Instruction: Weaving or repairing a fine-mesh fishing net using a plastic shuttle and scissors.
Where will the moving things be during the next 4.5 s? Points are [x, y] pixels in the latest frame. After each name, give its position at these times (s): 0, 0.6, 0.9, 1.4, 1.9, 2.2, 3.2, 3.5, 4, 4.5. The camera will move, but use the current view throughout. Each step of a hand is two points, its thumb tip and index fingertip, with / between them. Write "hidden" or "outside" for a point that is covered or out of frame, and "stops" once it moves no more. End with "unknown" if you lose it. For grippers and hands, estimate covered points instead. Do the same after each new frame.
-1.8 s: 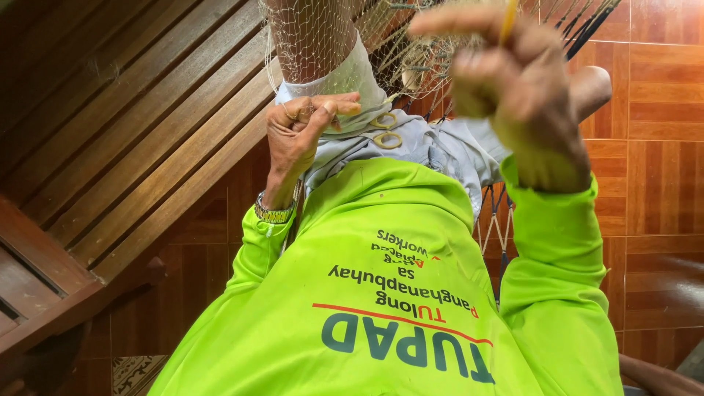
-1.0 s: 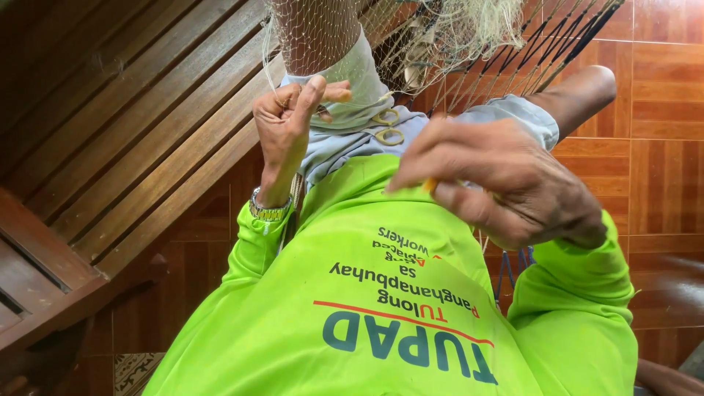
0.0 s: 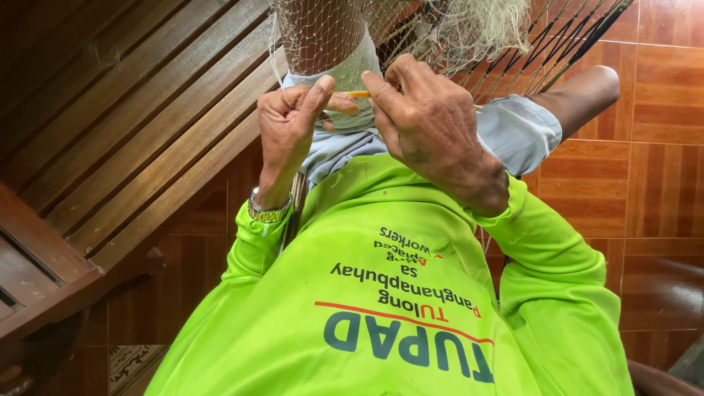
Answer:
yellow plastic netting shuttle: [365, 95] [368, 97] [361, 98] [343, 113] [362, 134] [517, 75] [488, 113] [493, 109] [465, 67] [421, 67]
left hand: [330, 82]/[344, 111] [326, 79]/[341, 106] [332, 78]/[350, 106] [337, 88]/[344, 120] [331, 88]/[317, 125] [318, 91]/[318, 122] [333, 81]/[320, 121] [333, 84]/[335, 123] [314, 81]/[353, 109] [319, 76]/[330, 125]
right hand: [374, 97]/[368, 74] [375, 98]/[370, 84] [373, 100]/[364, 85] [345, 118]/[343, 85] [380, 155]/[375, 147] [498, 88]/[498, 80] [429, 123]/[415, 123] [432, 114]/[419, 118] [426, 61]/[439, 70] [400, 92]/[396, 85]

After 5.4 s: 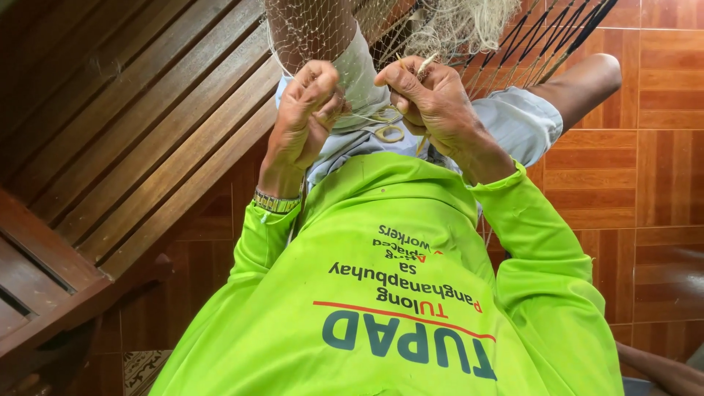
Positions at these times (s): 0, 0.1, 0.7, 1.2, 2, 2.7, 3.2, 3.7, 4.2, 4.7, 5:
yellow plastic netting shuttle: [421, 73] [423, 73] [426, 71] [423, 107] [435, 65] [285, 53] [239, 98] [376, 59] [472, 32] [440, 116] [349, 72]
fine-mesh fishing net: [321, 38] [321, 35] [320, 35] [319, 36] [324, 26] [416, 11] [392, 22] [300, 24] [322, 26] [318, 23] [313, 16]
left hand: [327, 82]/[328, 78] [331, 77]/[322, 88] [320, 63]/[332, 100] [310, 67]/[307, 90] [341, 98]/[316, 95] [346, 93]/[322, 80] [339, 81]/[315, 90] [324, 58]/[303, 95] [355, 60]/[321, 85] [353, 71]/[309, 84] [327, 81]/[323, 93]
right hand: [388, 71]/[380, 83] [390, 71]/[380, 84] [395, 65]/[387, 80] [399, 119]/[422, 131] [437, 89]/[394, 42] outside outside/[224, 45] [393, 42]/outside [495, 55]/[436, 55] [424, 135]/[410, 139] [350, 80]/[328, 97]

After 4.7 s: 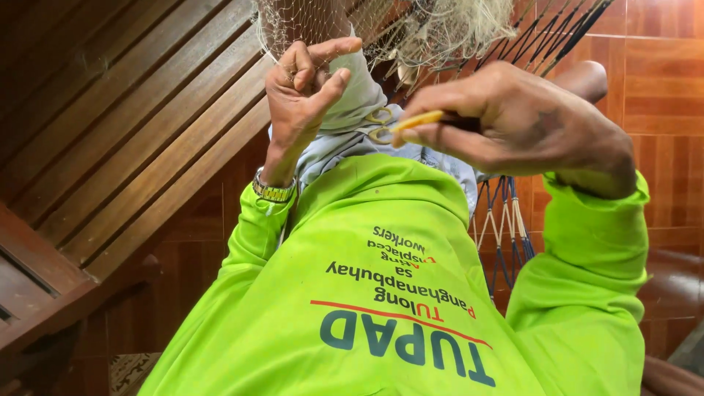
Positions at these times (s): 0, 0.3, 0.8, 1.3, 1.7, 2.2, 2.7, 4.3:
yellow plastic netting shuttle: [431, 118] [341, 72] [393, 121] [358, 68] [355, 63] [347, 66] [342, 70] [307, 129]
fine-mesh fishing net: [310, 22] [305, 16] [306, 26] [304, 28] [302, 28] [301, 32] [301, 34] [309, 36]
left hand: [345, 71]/[301, 84] [319, 81]/[315, 93] [323, 50]/[304, 90] [327, 56]/[304, 98] [315, 50]/[323, 85] [318, 54]/[309, 95] [313, 63]/[308, 98] [329, 102]/[300, 112]
right hand: [416, 136]/[401, 140] [341, 80]/[319, 97] [402, 122]/[384, 115] [375, 75]/[375, 71] [377, 65]/[368, 62] [370, 62]/[364, 58] [363, 73]/[356, 54] [303, 121]/[301, 108]

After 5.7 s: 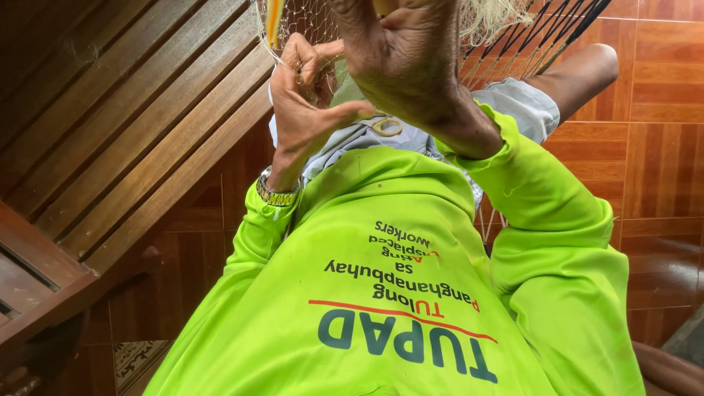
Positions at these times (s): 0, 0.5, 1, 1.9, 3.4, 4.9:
yellow plastic netting shuttle: hidden hidden [358, 89] hidden [487, 69] [385, 163]
left hand: [363, 105]/[317, 79] [305, 46]/[357, 49] [306, 42]/[352, 49] [307, 45]/[353, 54] [314, 50]/[317, 71] [330, 57]/[315, 80]

